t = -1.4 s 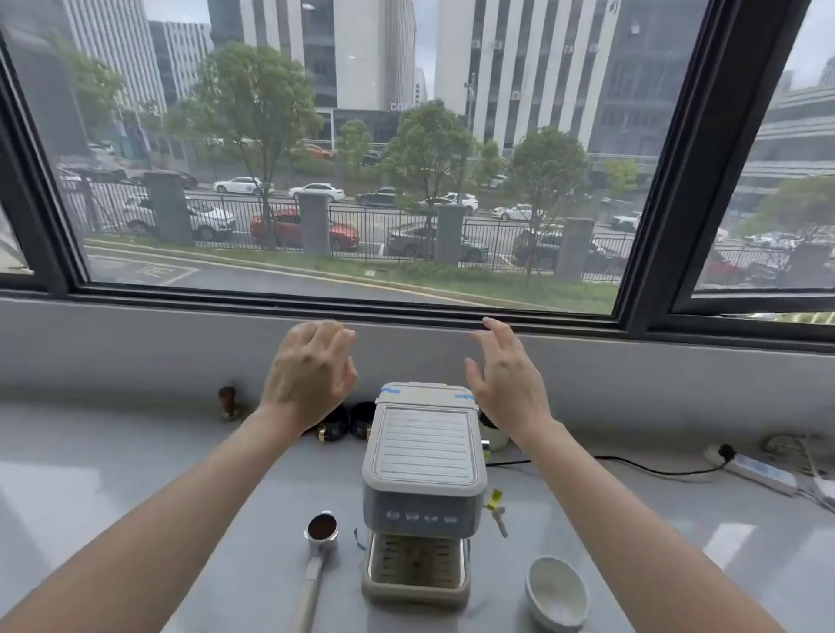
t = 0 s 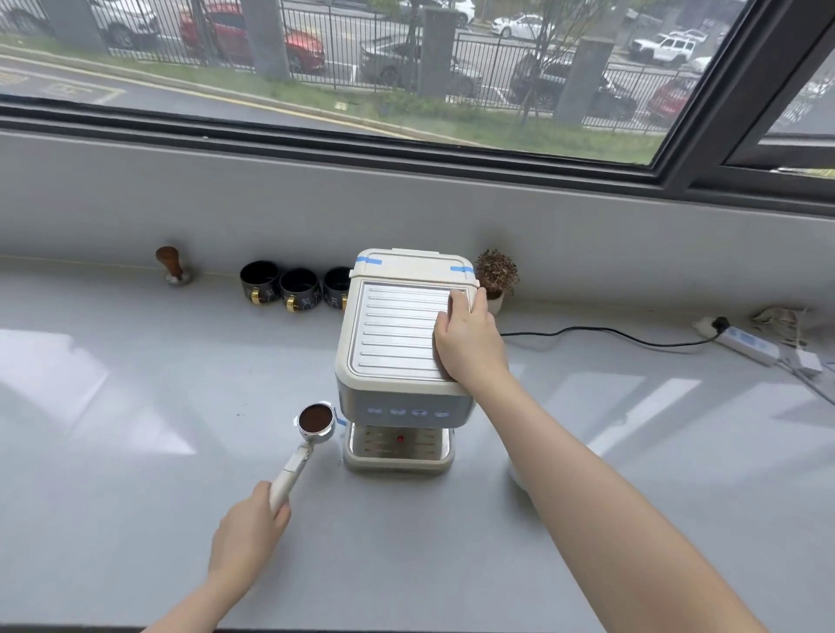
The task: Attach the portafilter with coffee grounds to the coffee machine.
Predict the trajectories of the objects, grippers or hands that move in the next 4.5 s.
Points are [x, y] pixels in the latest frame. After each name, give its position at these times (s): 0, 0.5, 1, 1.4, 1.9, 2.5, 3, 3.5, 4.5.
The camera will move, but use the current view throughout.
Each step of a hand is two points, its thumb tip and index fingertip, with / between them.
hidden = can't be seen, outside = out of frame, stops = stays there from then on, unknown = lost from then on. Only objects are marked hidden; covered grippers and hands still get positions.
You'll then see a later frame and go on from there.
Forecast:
portafilter with cream handle: [298, 459] [365, 451] [360, 436] [351, 436] [340, 429] [340, 428] [343, 429] [381, 447] [403, 445]
left hand: [277, 505]/[266, 514] [338, 488]/[327, 492] [348, 455]/[343, 460] [347, 449]/[349, 450] [338, 441]/[338, 438] [339, 441]/[341, 436] [342, 444]/[347, 436] [387, 477]/[378, 479] [412, 469]/[409, 486]

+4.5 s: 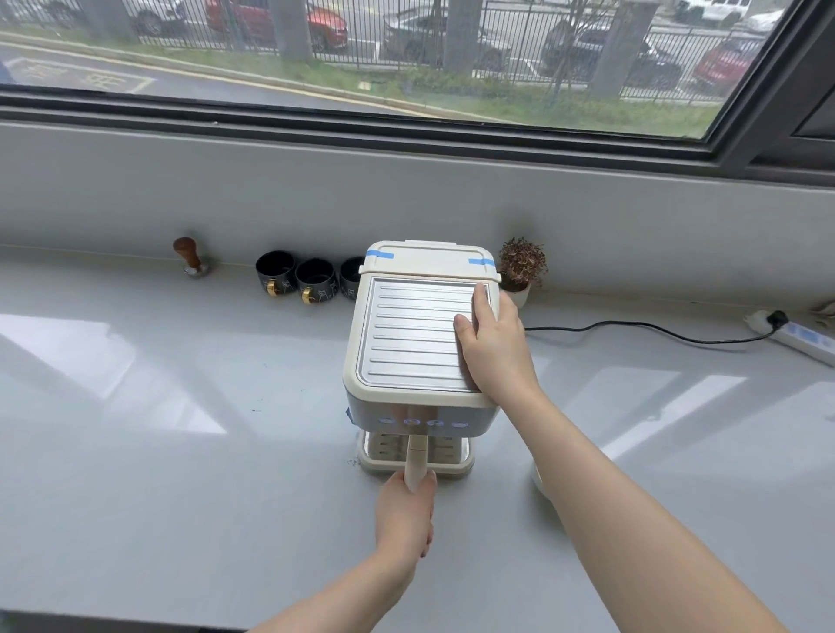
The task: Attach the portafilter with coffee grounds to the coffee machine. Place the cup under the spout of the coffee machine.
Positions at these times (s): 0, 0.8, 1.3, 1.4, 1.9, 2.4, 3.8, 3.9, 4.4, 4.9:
portafilter with cream handle: [416, 453] [414, 470] stops
white cup: [539, 480] [539, 480] [571, 483] [561, 483] [446, 465] [422, 447] [415, 457] stops
left hand: [426, 478]/[423, 496] [323, 371]/[330, 358] [359, 359]/[377, 325] [359, 360]/[377, 324] [358, 365]/[384, 330] stops
right hand: [463, 312]/[481, 279] [603, 446]/[608, 434] [575, 500]/[573, 518] [570, 504]/[571, 521] [466, 461]/[468, 487] [446, 436]/[448, 453] [426, 420]/[468, 373] stops

